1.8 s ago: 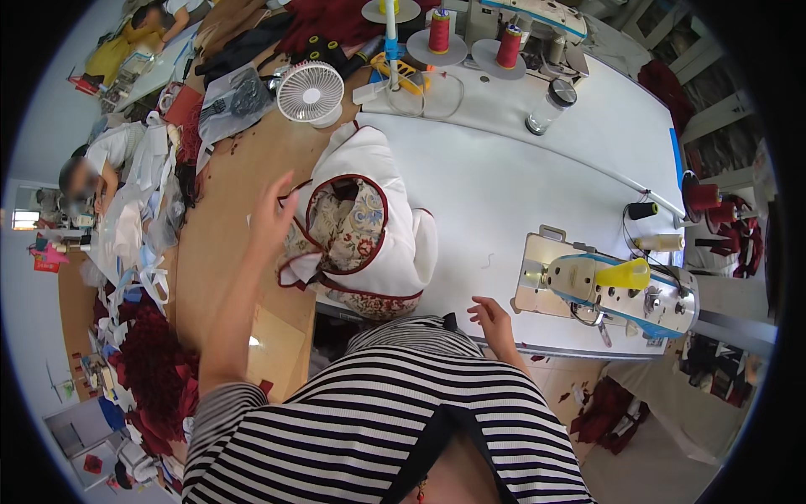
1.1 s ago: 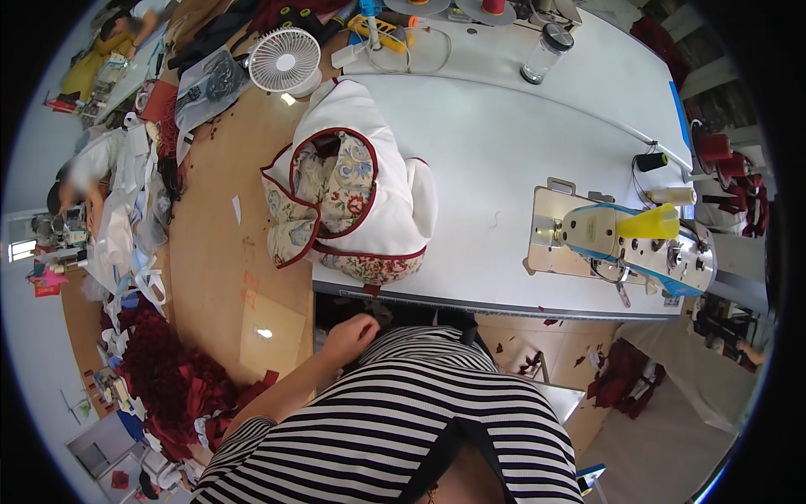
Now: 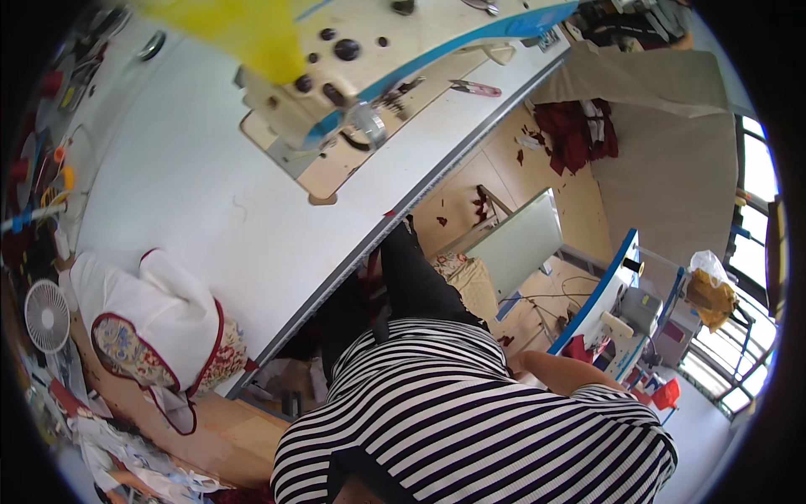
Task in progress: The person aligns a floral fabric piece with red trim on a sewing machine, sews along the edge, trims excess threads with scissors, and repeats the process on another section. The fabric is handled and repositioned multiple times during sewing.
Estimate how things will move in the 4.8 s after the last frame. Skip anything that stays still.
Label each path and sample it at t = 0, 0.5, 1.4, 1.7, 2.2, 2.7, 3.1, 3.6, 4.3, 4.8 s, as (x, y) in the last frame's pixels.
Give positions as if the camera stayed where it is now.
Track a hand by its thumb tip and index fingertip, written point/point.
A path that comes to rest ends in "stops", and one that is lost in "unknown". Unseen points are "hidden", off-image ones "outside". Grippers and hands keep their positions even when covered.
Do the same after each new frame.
floral vest with red trim and white lining: (154, 328) (154, 328) (154, 328) (154, 328) (154, 328) (154, 328) (159, 352) (167, 363) (221, 329) (211, 301)
left hand: (302, 385)/(297, 379) (309, 310)/(300, 302) (346, 329)/(334, 316) (354, 281)/(333, 263) (386, 251)/(381, 246) (333, 315)/(329, 309) (203, 358)/(180, 365) (219, 307)/(196, 306) (257, 376)/(241, 384) (211, 392)/(205, 391)
right hand: (501, 374)/(499, 375) (469, 256)/(466, 246) (450, 247)/(448, 231) (463, 227)/(453, 220) (499, 115)/(503, 106) (493, 61)/(490, 52) (448, 113)/(439, 110) (447, 104)/(438, 100) (327, 243)/(305, 263) (336, 229)/(310, 245)

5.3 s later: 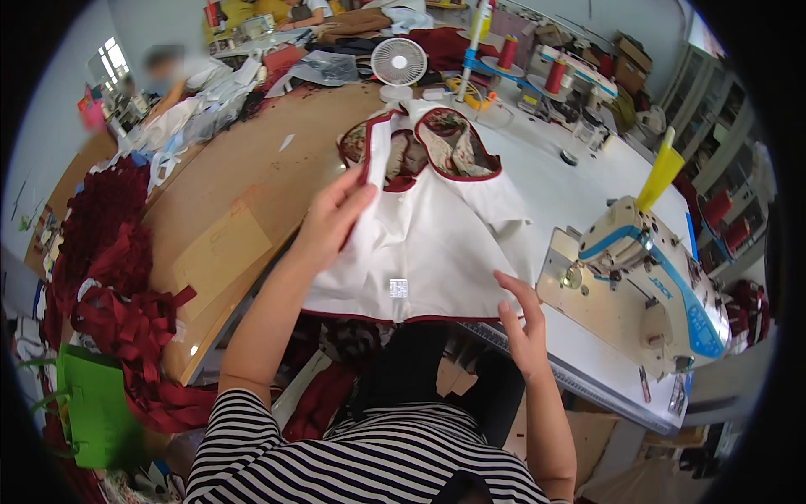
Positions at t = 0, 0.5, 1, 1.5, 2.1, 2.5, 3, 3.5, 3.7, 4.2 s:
floral vest with red trim and white lining: (422, 227) (476, 268) (492, 282) (471, 297) (480, 326) (487, 315) (471, 289) (461, 290) (453, 289) (460, 285)
second floral piece with red trim: hidden (399, 151) (375, 147) (376, 138) stops
left hand: (373, 188)/(380, 168) (456, 255)/(468, 235) (358, 166)/(371, 157) (531, 314)/(551, 301) (541, 335)/(529, 339) (544, 262)/(537, 269) (448, 146)/(449, 150) (422, 141)/(425, 150) (422, 156)/(418, 149) (525, 227)/(518, 228)
right hand: (498, 310)/(500, 275) (552, 304)/(542, 294) (568, 354)/(567, 338) (548, 371)/(548, 360) (552, 363)/(527, 359) (533, 361)/(519, 349) (553, 364)/(544, 362) (558, 355)/(548, 355) (561, 334)/(549, 335) (511, 320)/(502, 326)

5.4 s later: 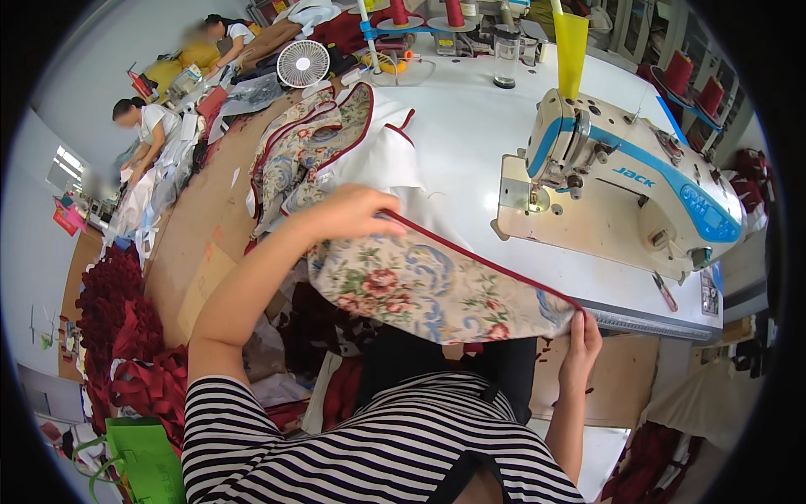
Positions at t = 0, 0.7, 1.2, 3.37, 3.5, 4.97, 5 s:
floral vest with red trim and white lining: (403, 271) (433, 271) (415, 261) (456, 260) (466, 265) (489, 293) (490, 292)
left hand: (399, 234)/(388, 218) (416, 204)/(402, 203) (442, 223)/(436, 223) (483, 191)/(486, 178) (492, 194)/(486, 197) (435, 196)/(434, 201) (433, 195)/(434, 200)
right hand: (577, 315)/(568, 308) (552, 297)/(551, 293) (502, 287)/(522, 246) (551, 288)/(542, 293) (555, 298)/(545, 304) (595, 314)/(587, 317) (595, 314)/(586, 316)

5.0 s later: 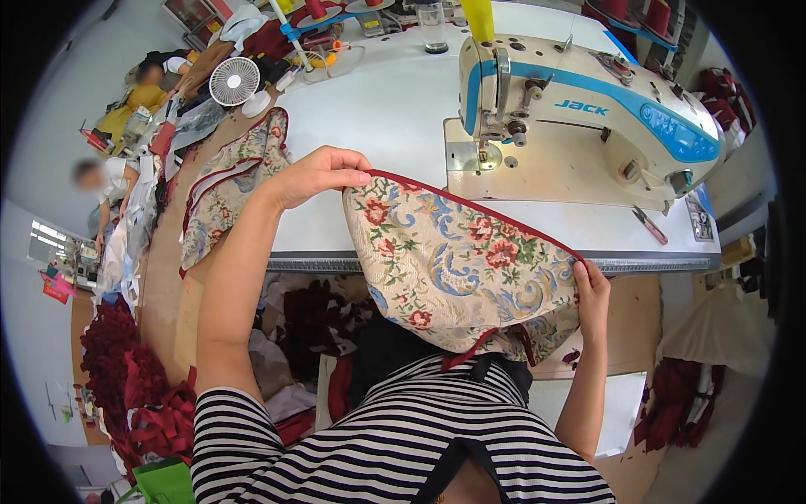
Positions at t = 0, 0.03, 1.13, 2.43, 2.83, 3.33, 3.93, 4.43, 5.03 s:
floral vest with red trim and white lining: (453, 265) (454, 263) (441, 268) (453, 287) (383, 291) (351, 194) (354, 175) (358, 172) (361, 174)
left hand: (369, 179)/(373, 184) (367, 178)/(372, 183) (366, 179)/(378, 181) (442, 325)/(447, 296) (335, 319)/(352, 278) (370, 134)/(400, 110) (448, 189)/(467, 165) (451, 195)/(459, 161) (457, 195)/(464, 165)
right hand: (577, 263)/(570, 267) (577, 263)/(569, 267) (520, 253)/(531, 216) (495, 289)/(496, 291) (458, 255)/(464, 253) (442, 170)/(454, 179) (515, 171)/(521, 171) (493, 143)/(494, 140) (496, 187)/(480, 167)

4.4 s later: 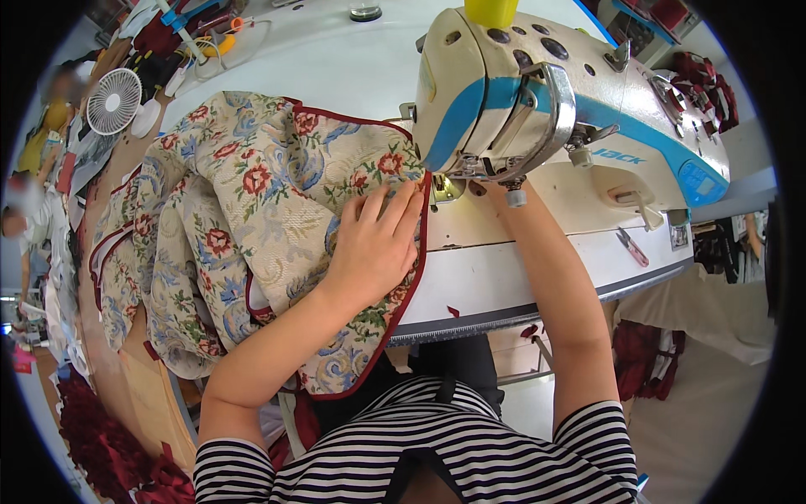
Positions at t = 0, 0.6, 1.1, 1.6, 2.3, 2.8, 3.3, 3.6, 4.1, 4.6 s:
floral vest with red trim and white lining: (277, 227) (281, 229) (279, 229) (279, 230) (279, 229) (278, 231) (280, 237) (284, 241) (281, 245) (280, 246)
left hand: (407, 238)/(417, 194) (416, 242)/(424, 200) (414, 238)/(424, 201) (410, 234)/(428, 201) (412, 223)/(427, 193) (412, 225)/(427, 195) (408, 225)/(424, 200) (413, 230)/(430, 207) (412, 220)/(424, 197) (405, 232)/(419, 206)
right hand: (450, 143)/(449, 138) (467, 223)/(446, 202) (465, 222)/(443, 204) (466, 184)/(457, 174) (459, 150)/(450, 141) (456, 146)/(449, 137) (454, 289)/(439, 256) (449, 280)/(436, 259) (441, 275)/(432, 259) (444, 295)/(429, 272)

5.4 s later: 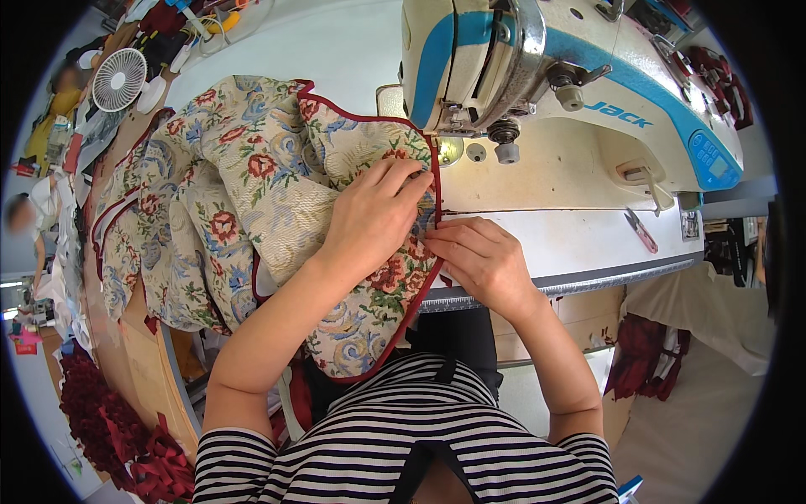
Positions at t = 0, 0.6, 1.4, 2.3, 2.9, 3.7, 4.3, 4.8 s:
floral vest with red trim and white lining: (283, 214) (280, 218) (341, 255) (361, 297) (340, 312) (349, 306) (359, 311) (358, 319)
pink thread snips: (641, 231) (641, 231) (641, 231) (626, 256) (521, 271) (525, 276) (477, 311) (476, 307)
left hand: (408, 200)/(427, 176) (403, 155)/(404, 132) (324, 92)/(316, 98) (403, 280)/(405, 261) (395, 302)/(409, 287) (453, 282)/(441, 274) (453, 273)/(449, 272) (457, 282)/(454, 278)
right hand: (447, 263)/(435, 242) (448, 262)/(437, 243) (459, 246)/(448, 226) (599, 263)/(599, 243) (482, 264)/(473, 266) (484, 272)/(476, 267) (472, 315)/(446, 303) (473, 309)/(441, 298)

